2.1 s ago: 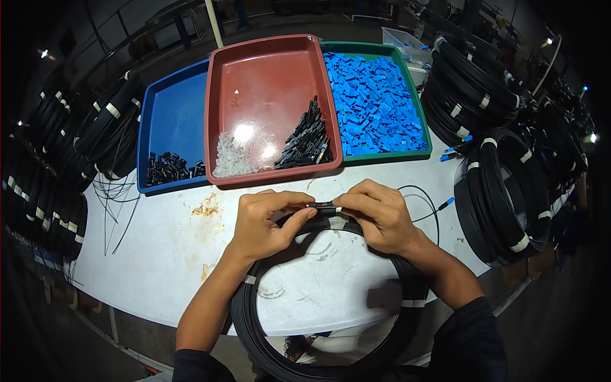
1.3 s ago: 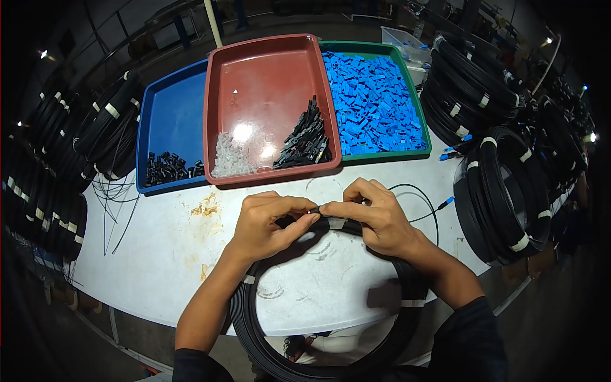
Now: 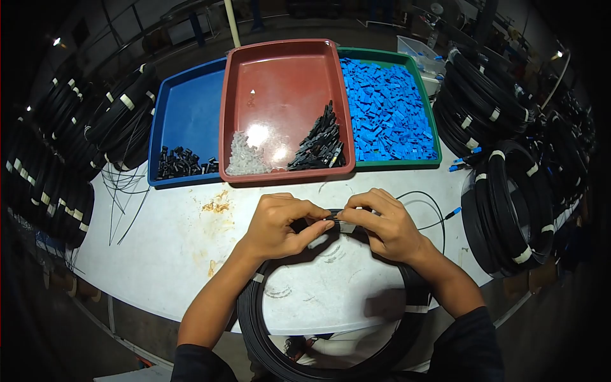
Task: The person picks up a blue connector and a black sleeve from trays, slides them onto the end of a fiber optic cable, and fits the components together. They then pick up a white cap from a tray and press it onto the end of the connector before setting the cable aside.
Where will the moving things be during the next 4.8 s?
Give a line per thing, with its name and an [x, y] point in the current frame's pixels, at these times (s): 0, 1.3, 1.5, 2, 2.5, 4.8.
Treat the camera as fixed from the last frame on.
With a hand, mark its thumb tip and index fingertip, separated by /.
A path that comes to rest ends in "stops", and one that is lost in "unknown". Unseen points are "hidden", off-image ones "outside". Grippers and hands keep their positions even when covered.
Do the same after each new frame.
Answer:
left hand: [327, 225]/[325, 216] [232, 150]/[238, 144] [241, 161]/[246, 154] [238, 151]/[243, 147] [275, 169]/[279, 166] [237, 153]/[242, 148]

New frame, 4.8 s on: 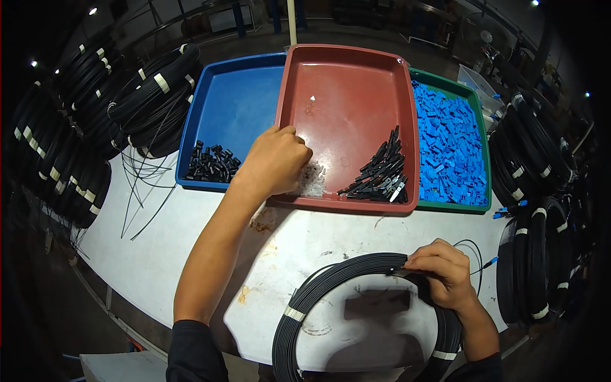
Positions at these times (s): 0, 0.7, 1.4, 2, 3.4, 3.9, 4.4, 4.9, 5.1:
small translucent white cap: hidden [361, 210] [394, 262] [391, 269] [395, 268] [386, 279] stops
left hand: [290, 168]/[297, 163] [361, 209]/[362, 203] [390, 262]/[387, 258] [387, 267]/[387, 265] [395, 276]/[396, 258] [387, 291]/[390, 272] [388, 293]/[388, 277] [387, 284]/[390, 274] [387, 281]/[390, 272]
right hand: [420, 268]/[409, 263] [427, 264]/[419, 258] [426, 267]/[422, 262] [427, 270]/[417, 265] [420, 269]/[423, 262] [411, 281]/[417, 272] stops

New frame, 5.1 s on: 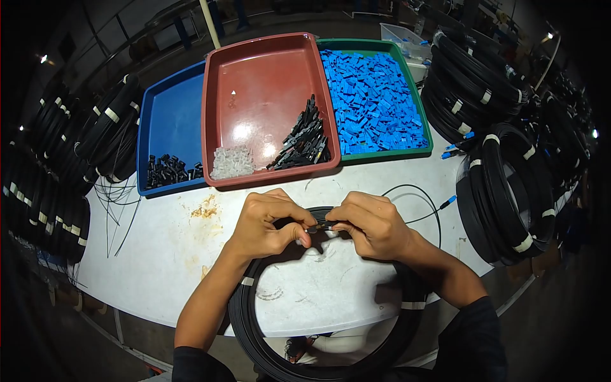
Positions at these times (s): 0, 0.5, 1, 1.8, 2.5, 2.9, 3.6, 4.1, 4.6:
blue connector housing: hidden hidden hidden hidden hidden hidden hidden [379, 109] [322, 163]
left hand: [310, 233]/[310, 223] [313, 239]/[309, 223] [274, 195]/[288, 180] [371, 149]/[380, 144] [385, 138]/[394, 136] [378, 135]/[390, 134] [396, 132]/[405, 125] [380, 102]/[371, 102] [317, 168]/[312, 145]

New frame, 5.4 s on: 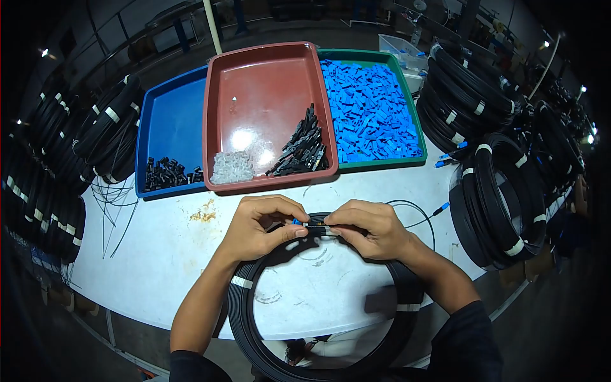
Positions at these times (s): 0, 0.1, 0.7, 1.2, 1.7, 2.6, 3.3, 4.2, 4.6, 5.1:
blue connector housing: [296, 223] [299, 225] hidden hidden hidden [290, 206] [288, 213] [304, 223] [311, 225] [310, 224]
left hand: [303, 232]/[303, 220] [306, 233]/[306, 222] [312, 230]/[312, 223] [312, 228]/[310, 221] [311, 228]/[310, 219] [300, 217]/[294, 196] [302, 231]/[282, 203] [313, 237]/[307, 214] [313, 231]/[311, 214] [311, 230]/[309, 212]
right hand: [335, 233]/[327, 222] [335, 233]/[326, 224] [333, 238]/[328, 226] [332, 235]/[325, 220] [333, 237]/[324, 224] [337, 225]/[330, 212] [336, 223]/[332, 210] [337, 221]/[335, 210] [330, 230]/[333, 214] [333, 229]/[338, 216]

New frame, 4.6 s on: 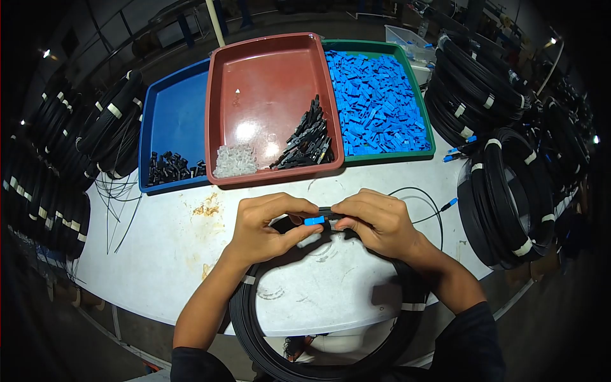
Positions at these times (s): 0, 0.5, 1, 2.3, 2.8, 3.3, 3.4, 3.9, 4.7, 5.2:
left hand: [317, 227]/[314, 209] [314, 226]/[312, 206] [317, 226]/[313, 216] [320, 230]/[314, 225] [318, 231]/[314, 224] [318, 231]/[315, 222] [317, 231]/[313, 223] [319, 230]/[314, 223] [322, 232]/[325, 219] [318, 238]/[323, 230]
right hand: [334, 226]/[337, 209] [338, 225]/[343, 211] [342, 217]/[342, 207] [344, 219]/[342, 216] [345, 221]/[344, 214] [343, 221]/[340, 215] [346, 218]/[343, 212] [343, 222]/[345, 215] [339, 229]/[340, 219] [344, 229]/[345, 222]

